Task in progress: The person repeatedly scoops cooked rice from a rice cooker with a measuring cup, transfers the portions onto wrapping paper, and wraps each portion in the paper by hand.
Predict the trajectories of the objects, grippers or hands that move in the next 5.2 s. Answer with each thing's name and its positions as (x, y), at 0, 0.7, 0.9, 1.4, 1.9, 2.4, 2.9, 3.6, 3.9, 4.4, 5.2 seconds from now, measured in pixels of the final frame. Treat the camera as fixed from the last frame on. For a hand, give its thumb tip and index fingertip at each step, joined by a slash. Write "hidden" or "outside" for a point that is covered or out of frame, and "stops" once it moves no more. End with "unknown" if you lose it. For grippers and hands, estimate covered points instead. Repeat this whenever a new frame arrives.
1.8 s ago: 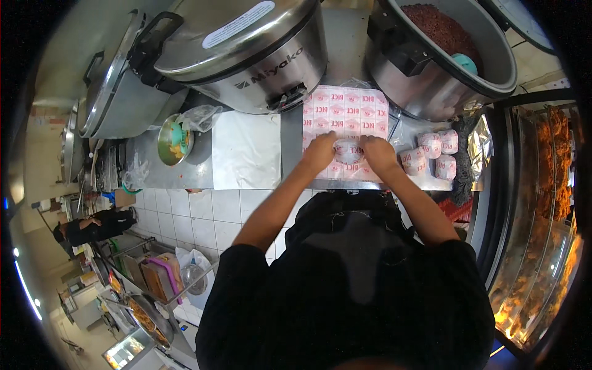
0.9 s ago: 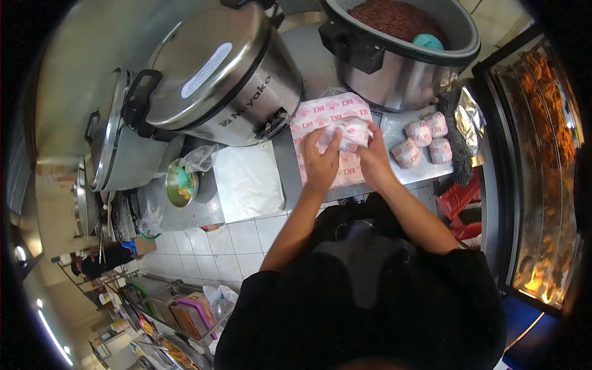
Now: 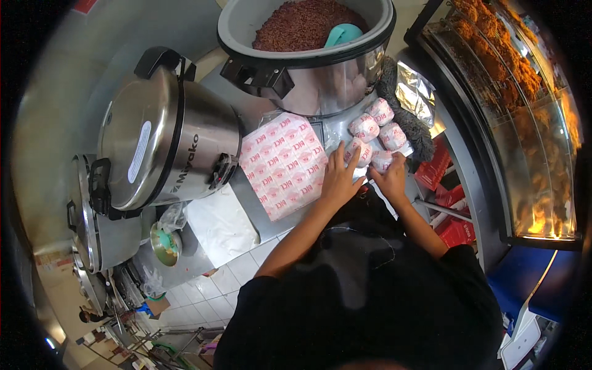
teal measuring scoop: (343, 35) (343, 35) (343, 35) (328, 26) (282, 68) (287, 56) (283, 45) (296, 87) (291, 75) (295, 62) (294, 82)
paper-wrapped rice portion: (382, 161) (368, 146) stops
left hand: (361, 175)/(357, 146) (338, 158)/(327, 132) (332, 154)/(324, 139) (286, 138)/(268, 132) (305, 84)/(225, 98) (283, 74)/(229, 87) (283, 79)/(232, 88) (280, 80)/(236, 87) (282, 79)/(239, 84) (281, 79)/(242, 83) (276, 79)/(248, 77)
right hand: (370, 167)/(389, 151) (391, 104)/(391, 87) (329, 14)/(317, 13) (328, 26)/(333, 25) (305, 48)/(290, 42) (305, 37)/(287, 34) (301, 31)/(283, 27) (315, 59)/(302, 58) (311, 50)/(289, 45) (315, 41)/(310, 41) (315, 53)/(308, 50)

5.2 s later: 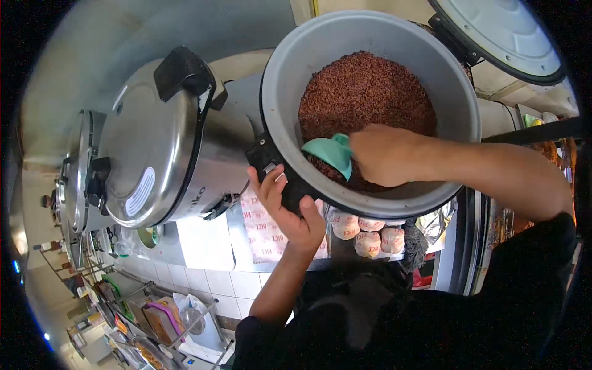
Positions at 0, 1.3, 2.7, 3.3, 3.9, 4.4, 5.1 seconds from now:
teal measuring scoop: (331, 154) (293, 224) (353, 191) stops
pink printed paper rice wrap: (268, 229) (268, 229) (286, 224) (287, 232) (291, 226) (290, 237) (291, 230)
left hand: (310, 198)/(281, 176) (289, 271)/(274, 246) (258, 238)/(260, 234) (262, 239)/(263, 235) (282, 208)/(276, 187) (285, 245)/(287, 235) (270, 239)/(267, 227)
right hand: (369, 162)/(364, 147) (317, 247)/(297, 227) (326, 233)/(325, 227) (326, 241)/(330, 237) (287, 263)/(282, 247) (286, 259)/(287, 243) (316, 233)/(312, 225)

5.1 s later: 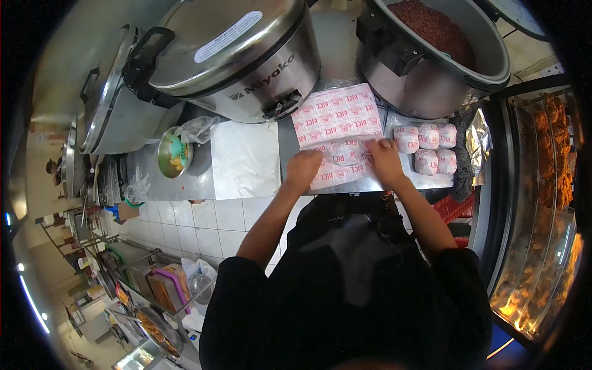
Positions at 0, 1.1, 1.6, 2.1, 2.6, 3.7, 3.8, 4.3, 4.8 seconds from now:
teal measuring scoop: (446, 53) (446, 53) (446, 53) (446, 53) (446, 53) (400, 23) (393, 38) (416, 45) (405, 82)
pink printed paper rice wrap: (345, 153) (339, 134) (376, 143) (399, 165) (408, 165) stops
left hand: (321, 163)/(319, 149) (336, 146)/(336, 146) (363, 163)/(366, 132) (388, 169)/(389, 170) (374, 145)/(374, 139) unknown
right hand: (371, 156)/(368, 147) (350, 139)/(352, 126) (364, 150)/(379, 129) (393, 166)/(409, 157) (474, 36)/(471, 22) (429, 41)/(404, 25) (425, 46)/(399, 29) (438, 54)/(415, 39) (442, 83)/(420, 68)

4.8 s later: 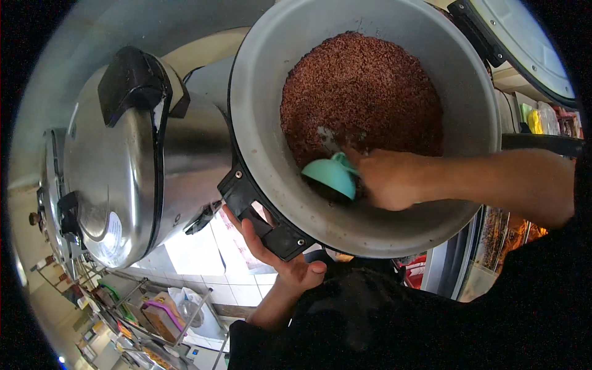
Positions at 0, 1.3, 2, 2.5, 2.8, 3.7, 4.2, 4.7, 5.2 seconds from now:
teal measuring scoop: (331, 175) (317, 137) (324, 169) (317, 159) (358, 194) (270, 233) (263, 234) hidden hidden
left hand: (328, 270)/(232, 221) (325, 248)/(242, 209) (325, 261)/(251, 215) (322, 261)/(264, 205) (322, 249)/(247, 209) (276, 258)/(247, 238) (271, 263)/(252, 243) (254, 258)/(252, 253) (254, 255)/(252, 251)
right hand: (380, 184)/(356, 148) (365, 147)/(342, 108) (370, 185)/(352, 146) (362, 178)/(348, 137) (417, 212)/(388, 153) (297, 242)/(284, 221) (288, 250)/(273, 231) unknown

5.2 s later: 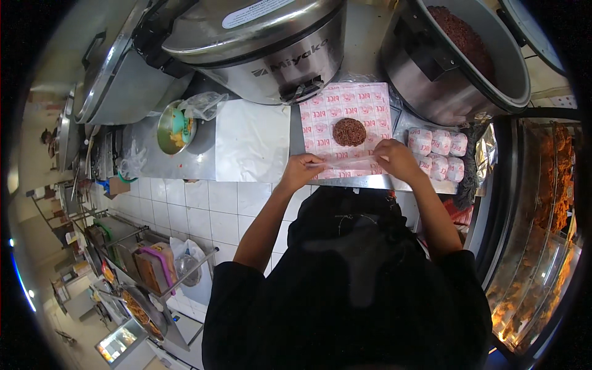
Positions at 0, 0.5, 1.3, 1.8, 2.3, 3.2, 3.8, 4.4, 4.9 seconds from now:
pink printed paper rice wrap: (348, 131) (348, 141) (353, 139) (356, 147) (353, 158) (353, 145) (396, 119) (450, 157) (506, 121)
left hand: (325, 167)/(322, 164) (310, 142)/(311, 148) (340, 123)/(336, 105) (344, 160)/(348, 149) (328, 176)/(328, 159) (339, 160)/(336, 146) (351, 122)/(358, 99) (419, 148)/(413, 141) (416, 157)/(414, 141)
right hand: (378, 160)/(378, 157) (386, 130)/(390, 121) (346, 176)/(347, 157) (352, 170)/(352, 154) (378, 168)/(374, 153) (359, 157)/(365, 139) (374, 126)/(391, 103) (423, 161)/(446, 151) (512, 100)/(515, 87)

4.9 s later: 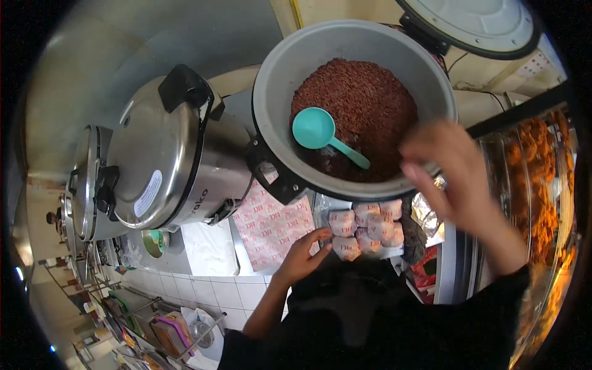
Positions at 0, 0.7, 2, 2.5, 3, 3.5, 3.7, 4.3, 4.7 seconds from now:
teal measuring scoop: (317, 130) (316, 132) (315, 144) (332, 154) (327, 129) (323, 122) (320, 143) (313, 124) (336, 112)
left hand: (329, 246)/(328, 229) (270, 240)/(263, 217) (317, 208)/(248, 170) (312, 204)/(248, 172) (317, 204)/(255, 169) (315, 198)/(257, 165) (315, 202)/(257, 168) (314, 215)/(255, 176) (317, 215)/(264, 173)
right hand: (399, 184)/(405, 161) (349, 153)/(355, 141) (349, 129)/(325, 115) (365, 139)/(356, 133) (354, 122)/(343, 117) (358, 120)/(358, 119) (345, 125)/(321, 114) (360, 121)/(339, 106) (372, 105)/(358, 101)

